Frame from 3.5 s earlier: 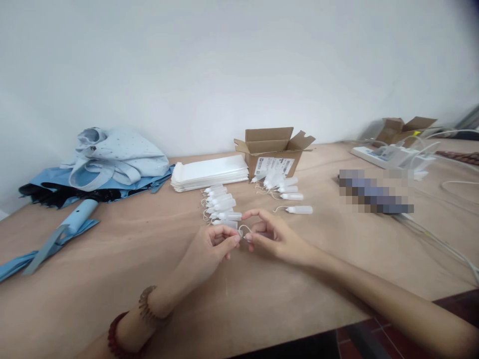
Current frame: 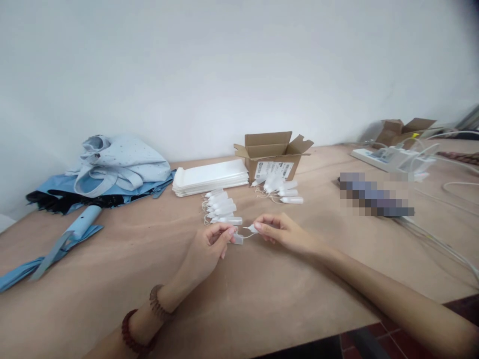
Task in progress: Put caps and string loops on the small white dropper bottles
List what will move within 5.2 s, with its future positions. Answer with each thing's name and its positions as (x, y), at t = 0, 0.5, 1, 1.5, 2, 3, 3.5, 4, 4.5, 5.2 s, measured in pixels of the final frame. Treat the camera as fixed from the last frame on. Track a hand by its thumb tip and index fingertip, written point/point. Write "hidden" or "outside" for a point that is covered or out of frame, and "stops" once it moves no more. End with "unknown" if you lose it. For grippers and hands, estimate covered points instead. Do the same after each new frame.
left hand: (233, 229)/(235, 234) (237, 234)/(241, 238) (238, 232)/(242, 238) (238, 233)/(242, 239) (239, 234)/(242, 242) (237, 234)/(241, 241) (238, 239)/(239, 246) (239, 236)/(236, 244) stops
right hand: (255, 225)/(256, 236) (251, 233)/(250, 239) (251, 233)/(252, 239) (251, 233)/(251, 239) (251, 233)/(251, 240) (250, 233)/(249, 241) (245, 238)/(242, 241) (242, 235)/(240, 240) (245, 232)/(242, 237) (248, 234)/(243, 239)

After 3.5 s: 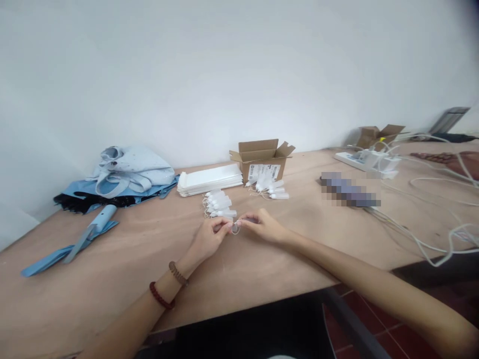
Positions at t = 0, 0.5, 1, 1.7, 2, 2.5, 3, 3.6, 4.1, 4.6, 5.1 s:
small white dropper bottle: (245, 221) (243, 220) (243, 218) (244, 218) (212, 189) (214, 194) hidden hidden hidden hidden hidden
small white dropper bottle: (280, 195) (280, 195) (280, 195) (280, 195) (279, 196) (278, 197) (256, 196) (251, 206) (249, 210) stops
left hand: (233, 224)/(234, 231) (233, 221)/(232, 229) (231, 219)/(231, 227) (233, 218)/(232, 226) (202, 190)/(202, 198) (201, 197)/(203, 195) (227, 211)/(227, 201) (232, 215)/(234, 217) stops
right hand: (238, 222)/(237, 228) (236, 220)/(235, 227) (238, 217)/(236, 224) (240, 218)/(237, 224) (257, 200)/(255, 192) (281, 199)/(283, 198) (260, 194)/(258, 196) (256, 197)/(258, 210) (252, 200)/(256, 213) (252, 201)/(257, 214) (250, 203)/(257, 217)

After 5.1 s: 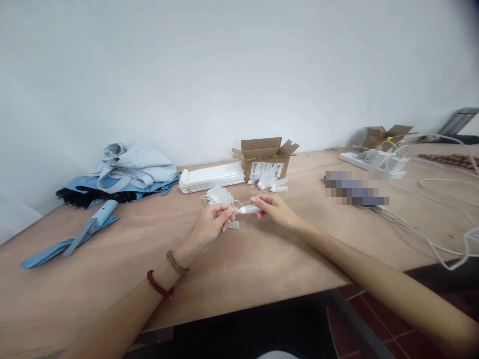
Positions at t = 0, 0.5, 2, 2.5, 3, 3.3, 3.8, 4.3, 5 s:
small white dropper bottle: (250, 209) (250, 207) (250, 211) (248, 211) (248, 209) (247, 211) (247, 210) (204, 183) (213, 189)
left hand: (234, 209)/(235, 216) (234, 208)/(234, 216) (235, 212)/(234, 218) (236, 212)/(235, 219) (231, 205)/(236, 214) (235, 210)/(236, 217) (236, 209)/(234, 219) (195, 184)/(195, 191) (198, 190)/(201, 193)
right hand: (252, 199)/(259, 214) (254, 196)/(260, 211) (251, 199)/(259, 214) (249, 200)/(258, 216) (249, 199)/(256, 214) (248, 200)/(256, 215) (250, 196)/(248, 208) (266, 178)/(262, 177) (253, 182)/(253, 180)

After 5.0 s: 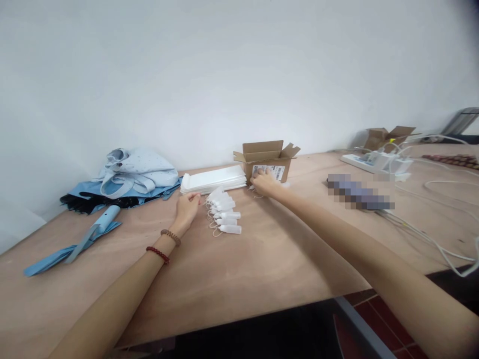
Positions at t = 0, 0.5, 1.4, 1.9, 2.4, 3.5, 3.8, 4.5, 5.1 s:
small white dropper bottle: (259, 182) (256, 185) (250, 204) (249, 209) (249, 209) (249, 211) (246, 214) (245, 209) (237, 203)
left hand: (201, 195)/(203, 197) (209, 199)/(211, 196) (233, 215)/(235, 216) (234, 213)/(236, 215) (234, 213)/(236, 215) (240, 217)/(239, 215) (238, 215)/(238, 219) (234, 210)/(235, 214) (225, 206)/(224, 209)
right hand: (255, 186)/(254, 184) (251, 187)/(250, 184) (248, 202)/(249, 211) (249, 206)/(248, 215) (249, 206)/(248, 216) (248, 210)/(245, 216) (247, 212)/(243, 218) (245, 208)/(242, 213) (249, 198)/(248, 206)

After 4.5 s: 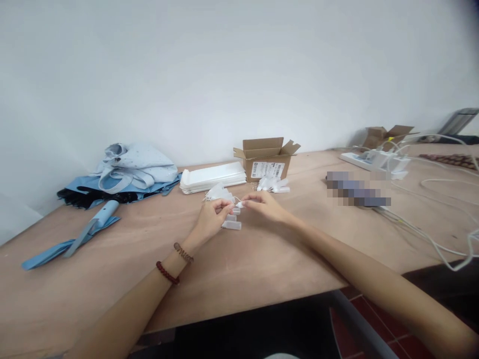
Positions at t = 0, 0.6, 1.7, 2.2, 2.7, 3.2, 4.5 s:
small white dropper bottle: (245, 204) (237, 199) (229, 196) hidden hidden hidden hidden
small white dropper bottle: hidden hidden (260, 196) (251, 196) (248, 198) (248, 199) (244, 209)
left hand: (234, 206)/(234, 209) (224, 201)/(224, 205) (229, 204)/(230, 197) (234, 208)/(238, 207) (234, 208)/(235, 209) (233, 208)/(234, 209) (233, 214)/(239, 216)
right hand: (245, 203)/(241, 208) (249, 194)/(247, 202) (260, 192)/(267, 202) (254, 186)/(262, 202) (251, 193)/(251, 202) (250, 193)/(252, 203) (247, 204)/(244, 210)

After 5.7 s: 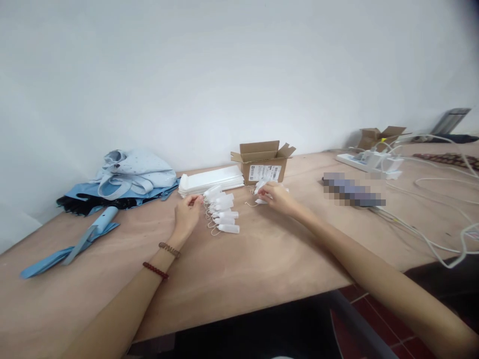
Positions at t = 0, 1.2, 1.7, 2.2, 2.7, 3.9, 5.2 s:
small white dropper bottle: (263, 200) (249, 205) (246, 210) (247, 211) (244, 215) (221, 201) hidden
small white dropper bottle: hidden (280, 190) (280, 190) (280, 190) (280, 190) (278, 189) (248, 213)
left hand: (201, 197)/(204, 199) (229, 214)/(231, 215) (232, 213)/(233, 216) (232, 214)/(233, 218) (234, 217)/(233, 221) (215, 205)/(210, 202) (235, 216)/(235, 223)
right hand: (260, 196)/(258, 197) (248, 196)/(258, 211) (245, 201)/(258, 216) (244, 203)/(256, 217) (241, 206)/(242, 214) (276, 191)/(276, 190) (241, 208)/(244, 215)

